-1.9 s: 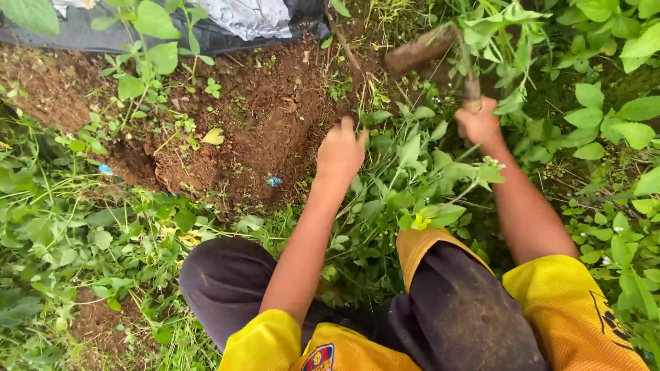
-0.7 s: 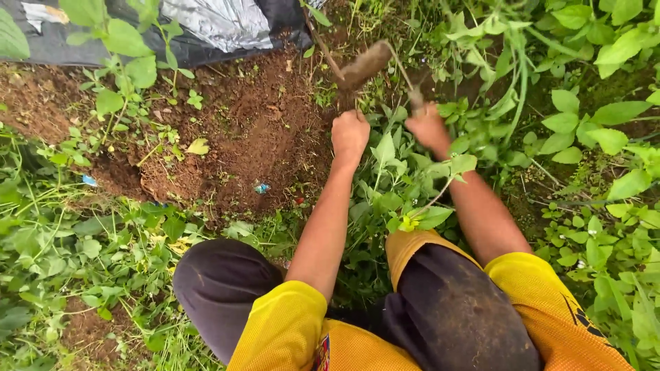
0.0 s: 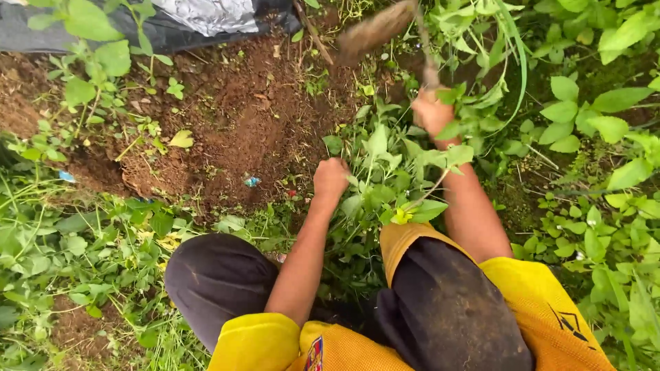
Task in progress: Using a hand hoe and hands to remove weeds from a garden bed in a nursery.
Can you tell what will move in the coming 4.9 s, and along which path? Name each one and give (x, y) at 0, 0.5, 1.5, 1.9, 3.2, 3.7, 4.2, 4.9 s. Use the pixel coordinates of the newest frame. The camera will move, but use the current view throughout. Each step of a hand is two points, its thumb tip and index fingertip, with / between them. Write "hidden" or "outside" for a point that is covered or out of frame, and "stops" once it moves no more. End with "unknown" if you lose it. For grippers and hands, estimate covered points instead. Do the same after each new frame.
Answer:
hand hoe with wooden handle: (424, 41) (412, 105) (505, 92) (429, 128) (377, 181) (363, 201) (452, 147) (377, 198)
pile of leafy weeds: (392, 175) (392, 175) (392, 175) (372, 206) (343, 233) (339, 241) (352, 247) (339, 245)
left hand: (344, 168)/(344, 174) (362, 137)/(353, 115) (350, 189)/(365, 172) (349, 186)/(353, 182) (301, 238)/(307, 219) (333, 160)/(336, 156) (329, 190)/(338, 185) (314, 213)/(316, 208)
right hand: (416, 96)/(423, 97) (407, 151)/(410, 156) (461, 138)/(471, 136) (394, 173)/(401, 165) (370, 204)/(373, 206) (360, 228)/(362, 226) (400, 170)/(402, 176) (361, 233)/(361, 231)

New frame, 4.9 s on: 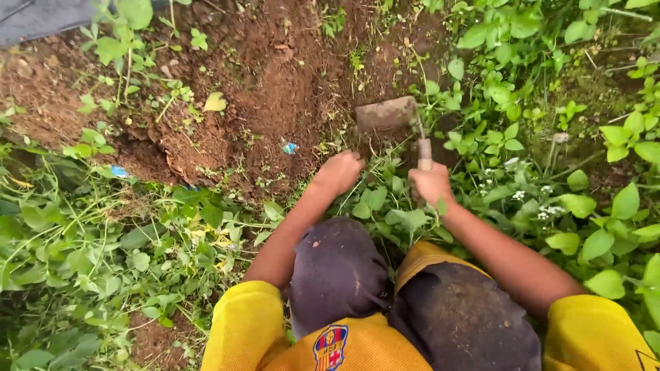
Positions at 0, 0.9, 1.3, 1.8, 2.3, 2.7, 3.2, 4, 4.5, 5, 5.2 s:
hand hoe with wooden handle: (421, 129) (386, 131) (453, 40) (462, 25) (459, 60) (407, 108) (405, 103) (386, 113) (386, 107) (456, 139) (549, 12)
left hand: (356, 174)/(356, 169) (335, 211)/(332, 216) (340, 208)/(348, 200) (337, 153)/(340, 151) (348, 171)/(348, 174) (356, 187)/(359, 183) (328, 149)/(333, 133) (284, 128)/(292, 120) (310, 105)/(314, 99) (317, 112)/(322, 81) (347, 131)/(341, 96)
right hand: (412, 173)/(412, 171) (398, 166)/(395, 152) (407, 107)/(417, 96) (422, 81)/(423, 78) (418, 117)/(425, 120) (400, 168)/(403, 169) (392, 153)/(395, 153) (385, 164)/(390, 164) (385, 155)/(389, 156) (442, 183)/(447, 172) (474, 86)/(482, 86)

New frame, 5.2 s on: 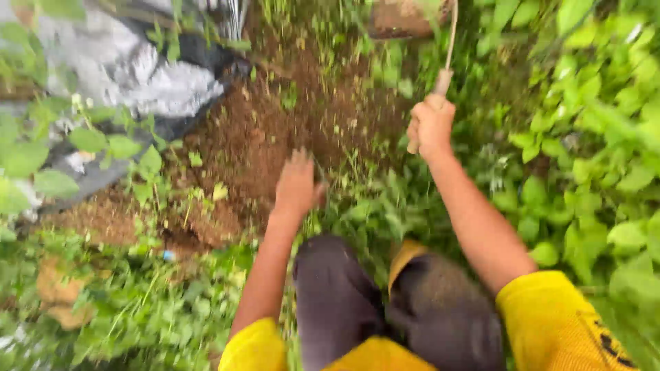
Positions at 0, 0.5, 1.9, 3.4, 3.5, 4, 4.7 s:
hand hoe with wooden handle: (450, 54) (429, 123) (474, 241) (448, 21) (440, 19) (442, 10) outside
left hand: (323, 185)/(311, 158) (381, 222)/(382, 179) (355, 235)/(356, 219) outside outside outside outside
right hand: (413, 119)/(418, 120) (405, 159)/(408, 149) (446, 280)/(460, 268) (432, 33)/(425, 56) (432, 25)/(430, 47) (438, 10)/(437, 28) outside

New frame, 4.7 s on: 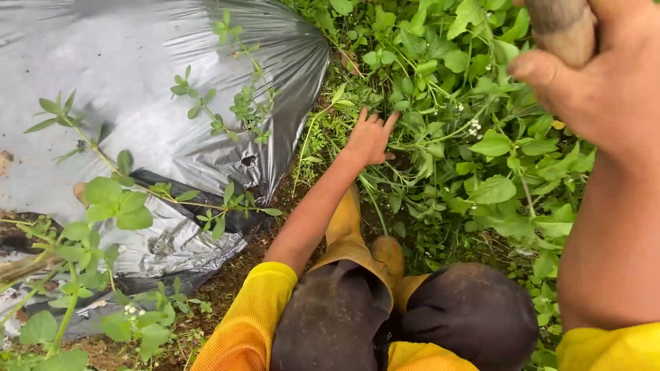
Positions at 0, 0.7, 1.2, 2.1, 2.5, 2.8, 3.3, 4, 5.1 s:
hand hoe with wooden handle: (559, 26) (404, 77) (397, 91) (364, 128) (445, 75) (421, 90) (434, 92) (379, 138) (423, 121)
bunch of long-stemmed weeds with white flowers: (418, 144) (391, 191) (383, 194) (378, 205) (385, 200) (387, 204) (389, 203) (382, 213) (369, 227)
left hand: (393, 157)/(394, 114) (358, 174)/(366, 170) (363, 168)/(362, 172) (360, 175)/(360, 175) (361, 174)/(364, 175) (354, 174)/(360, 177) (355, 172)/(359, 175) (358, 179)/(354, 185) (339, 197)/(341, 197)
right hand: (509, 71)/(545, 33) (397, 107)/(398, 115) (384, 119)/(389, 123) (363, 150)/(358, 144) (407, 98)/(409, 112) (392, 120)/(399, 130) (393, 115)/(403, 133) (376, 156)/(381, 157) (397, 155)/(407, 161)

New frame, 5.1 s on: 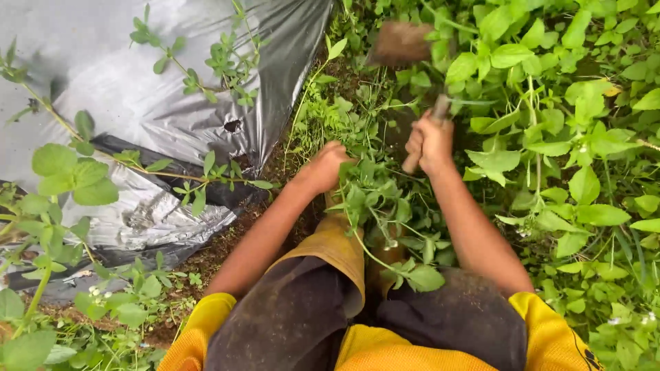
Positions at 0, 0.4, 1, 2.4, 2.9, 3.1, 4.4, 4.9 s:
hand hoe with wooden handle: (445, 88) (391, 116) (387, 75) (347, 78) (363, 69) (378, 89) (481, 45) (483, 71)
bunch of long-stemmed weeds with white flowers: (376, 206) (378, 208) (392, 207) (390, 214) (390, 187) (382, 181) (390, 156) (383, 176)
left hand: (344, 173)/(346, 173) (326, 191)/(332, 185) (339, 199)/(339, 200) (343, 211)/(344, 207) (334, 207)/(337, 211) (336, 209)/(333, 196) (357, 157)/(363, 145) (359, 209)/(358, 195)
right hand: (413, 127)/(423, 135) (381, 153)/(385, 152) (391, 120)/(396, 122) (377, 98)/(385, 104) (390, 103)/(393, 105) (408, 115)/(413, 116) (443, 97)/(448, 99) (438, 100)/(445, 108)

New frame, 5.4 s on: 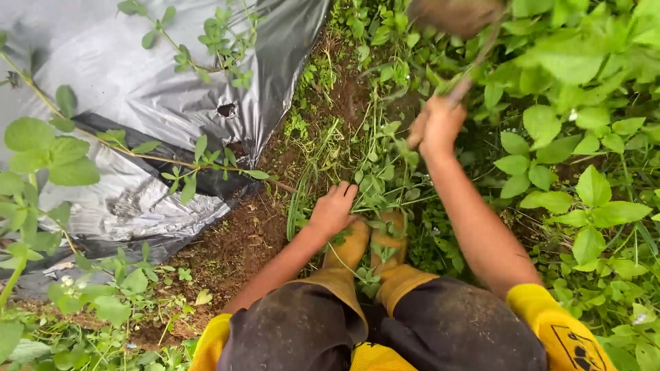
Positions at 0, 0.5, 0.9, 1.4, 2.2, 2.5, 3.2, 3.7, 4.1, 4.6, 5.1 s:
hand hoe with wooden handle: (476, 62) (434, 123) (414, 132) (425, 130) (469, 69) (485, 83) (472, 101) (409, 130) (383, 131) (391, 137) (392, 135)
bunch of long-stemmed weeds with white flowers: (379, 175) (384, 173) (381, 172) (378, 179) (361, 197) (352, 240) (352, 240) (346, 229) (340, 231) (339, 241) (339, 241)
left hand: (352, 214)/(353, 185) (349, 190)/(345, 145) (346, 192)/(347, 169) (340, 205)/(342, 186) (332, 228)/(329, 193) (364, 182)/(390, 178) (338, 182)/(342, 165) (329, 248)/(327, 246) (342, 233)/(344, 214) (319, 143)/(302, 159) (341, 196)/(333, 201)
right hand: (424, 109)/(425, 115) (417, 167)/(418, 165) (401, 173)/(403, 174) (411, 165)/(411, 169) (429, 124)/(435, 128) (437, 125)/(447, 130) (435, 145)/(443, 148) (399, 176)/(404, 177) (379, 173)/(384, 173) (385, 179)/(388, 180) (392, 174)/(390, 173)

